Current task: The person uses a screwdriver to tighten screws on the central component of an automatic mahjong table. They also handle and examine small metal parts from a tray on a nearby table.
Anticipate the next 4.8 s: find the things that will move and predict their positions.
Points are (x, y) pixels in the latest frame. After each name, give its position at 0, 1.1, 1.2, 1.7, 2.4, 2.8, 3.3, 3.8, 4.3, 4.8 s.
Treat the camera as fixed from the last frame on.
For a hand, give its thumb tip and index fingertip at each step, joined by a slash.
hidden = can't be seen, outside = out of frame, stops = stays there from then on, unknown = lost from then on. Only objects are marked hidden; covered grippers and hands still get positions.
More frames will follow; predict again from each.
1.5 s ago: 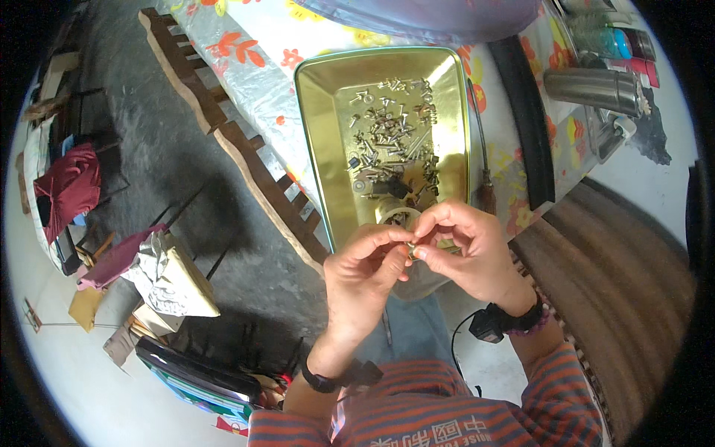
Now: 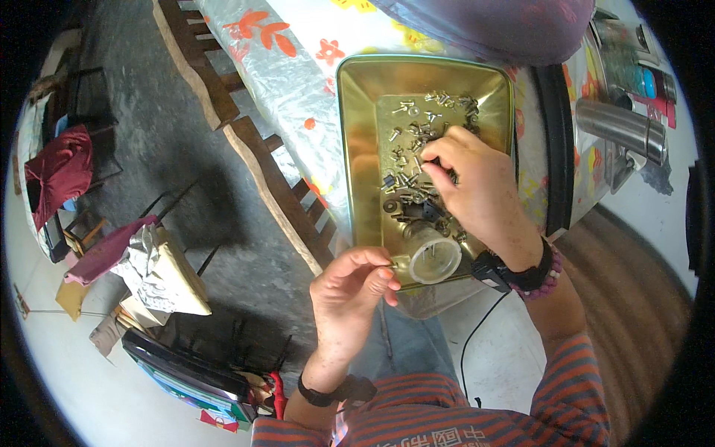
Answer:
wooden-handled screwdriver: (516, 168) (516, 168) (516, 168) (516, 168) (516, 168) (516, 168) (516, 168) (516, 168) (516, 168) (540, 222)
small metal screw: hidden (393, 261) (394, 261) (396, 230) (422, 220) (434, 229) (430, 231) (445, 234) (415, 279) (441, 318)
second small metal screw: hidden hidden hidden (423, 150) (448, 209) (445, 223) (441, 229) (451, 234) hidden hidden
right hand: (430, 163)/(435, 159) (426, 153)/(431, 148) (425, 151)/(431, 149) (430, 151)/(431, 145) (460, 205)/(443, 203) (457, 221)/(444, 219) (453, 227)/(447, 223) (459, 235)/(452, 229) (520, 209)/(525, 197) (519, 260)/(524, 251)

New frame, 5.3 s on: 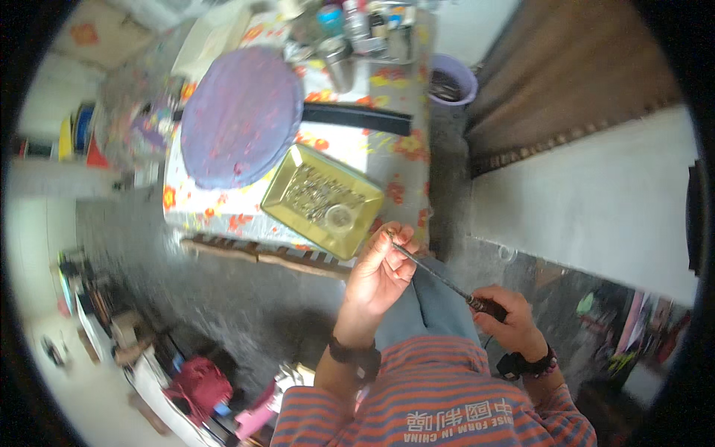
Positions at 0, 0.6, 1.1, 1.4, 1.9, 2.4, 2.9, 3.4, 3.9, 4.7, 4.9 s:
wooden-handled screwdriver: (449, 285) (562, 399) (555, 435) (563, 427) (563, 439) outside outside outside outside outside outside
small metal screw: (390, 236) (595, 374) (586, 419) (593, 419) (578, 436) outside outside outside outside outside outside
left hand: (385, 233)/(391, 235) (597, 372)/(596, 370) (590, 417)/(588, 419) (594, 417)/(592, 420) (580, 435)/(578, 436) outside outside outside outside outside outside
right hand: (478, 315)/(475, 296) (545, 420)/(555, 412) outside/(546, 446) (554, 440)/(556, 436) (558, 445)/(559, 442) outside outside outside outside outside outside

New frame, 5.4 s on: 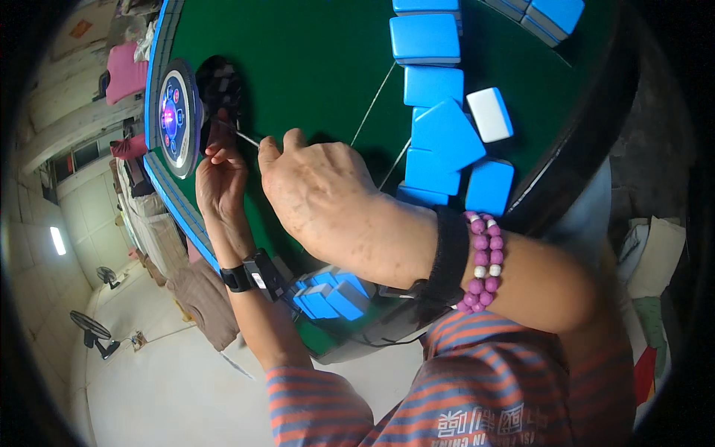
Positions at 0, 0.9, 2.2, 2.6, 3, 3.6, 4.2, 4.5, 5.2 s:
wooden-handled screwdriver: (268, 150) (274, 171) (310, 188) (313, 183) (315, 177) (287, 204) (283, 171) (272, 156) (262, 149)
left hand: (206, 137)/(211, 122) (207, 148)/(211, 135) (204, 152)/(209, 144) (207, 149)/(211, 143) (209, 146)/(214, 140) (213, 143)/(216, 137) (221, 129)/(218, 119) (220, 123)/(218, 109) (213, 117)/(211, 101)
right hand: (298, 183)/(284, 142) (318, 207)/(294, 159) (180, 87)/(182, 104) (180, 103)/(194, 116) (218, 85)/(257, 88) (299, 210)/(322, 178) (315, 190)/(321, 177) (301, 174)/(310, 163) (301, 165)/(299, 150)

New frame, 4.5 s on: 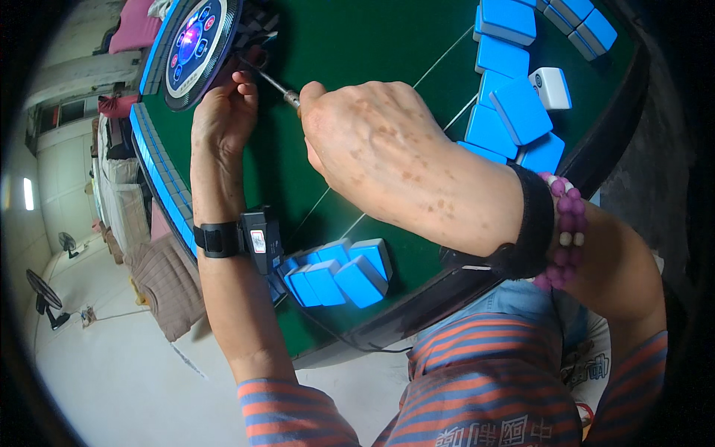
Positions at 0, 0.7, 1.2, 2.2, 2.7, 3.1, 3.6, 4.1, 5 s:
wooden-handled screwdriver: (298, 103) (287, 97) (282, 91) (284, 92) (273, 94) (276, 113) (270, 102) (275, 93) (274, 95)
left hand: (232, 77)/(234, 62) (228, 67)/(231, 51) (230, 69)/(234, 58) (238, 65)/(238, 56) (232, 65)/(228, 58) (236, 89)/(235, 83) (231, 67)/(227, 66) (200, 92)/(221, 72) (181, 87)/(212, 63)
right hand: (325, 129)/(337, 120) (324, 123)/(326, 106) (335, 126)/(319, 95) (284, 107)/(311, 104) (284, 114)/(295, 103) (284, 126)/(287, 115) (285, 105)/(289, 110) (279, 99)/(287, 121) (284, 120)/(293, 108)

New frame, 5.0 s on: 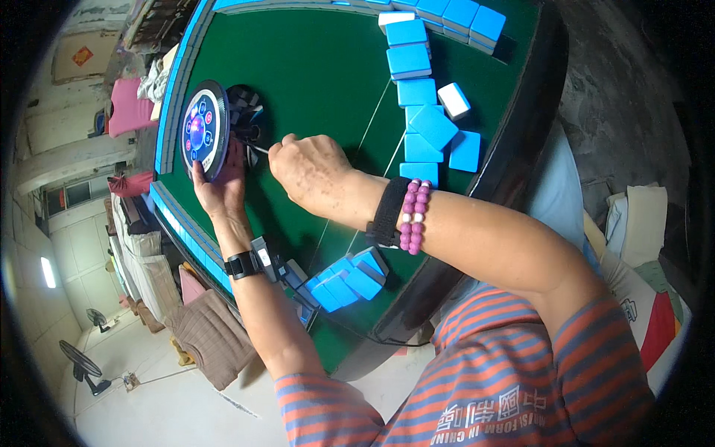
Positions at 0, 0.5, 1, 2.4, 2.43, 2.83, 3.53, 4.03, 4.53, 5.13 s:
wooden-handled screwdriver: (274, 155) (267, 165) (245, 181) (268, 169) (267, 170) (273, 159) (278, 161) (276, 159) (275, 163) (279, 157)
round illuminated mahjong control panel: (203, 132) (202, 139) (188, 151) (201, 128) stops
left hand: (195, 160)/(215, 136) (197, 165)/(211, 148) (196, 160)/(212, 145) (238, 145)/(246, 132) (236, 145)/(244, 134) (235, 140)/(240, 135) (235, 138)/(241, 132) (234, 138)/(239, 132) (232, 139)/(237, 133) (236, 135)/(242, 129)
right hand: (286, 173)/(290, 162) (277, 177)/(280, 177) (257, 174)/(268, 181) (259, 162)/(266, 175) (260, 166)/(268, 177) (283, 173)/(288, 162) (284, 169)/(286, 170) (285, 166)/(291, 166) (279, 170)/(288, 171) (277, 171)/(291, 165)

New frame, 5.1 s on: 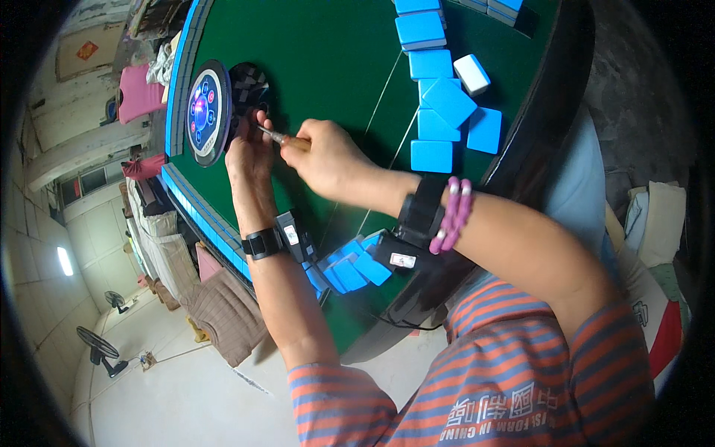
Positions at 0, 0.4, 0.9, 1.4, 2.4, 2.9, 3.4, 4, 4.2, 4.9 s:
round illuminated mahjong control panel: (207, 113) (207, 113) (207, 113) (207, 113) (207, 113) (205, 113) (189, 120) (191, 125) (192, 126) (199, 123)
left hand: (243, 118)/(249, 112) (239, 122)/(245, 117) (237, 123)/(246, 120) (237, 121)/(244, 117) (226, 136)/(229, 116) (193, 146)/(216, 114) (182, 156)/(200, 123) (183, 162)/(201, 129) (183, 162)/(202, 128) (182, 165)/(196, 128)
right hand: (283, 154)/(297, 147) (295, 158)/(304, 139) (288, 161)/(302, 142) (287, 157)/(299, 144) (290, 134)/(289, 153) (285, 165)/(297, 159) (275, 156)/(291, 165) (282, 159)/(296, 165) (284, 160)/(299, 165) (290, 155)/(301, 160)

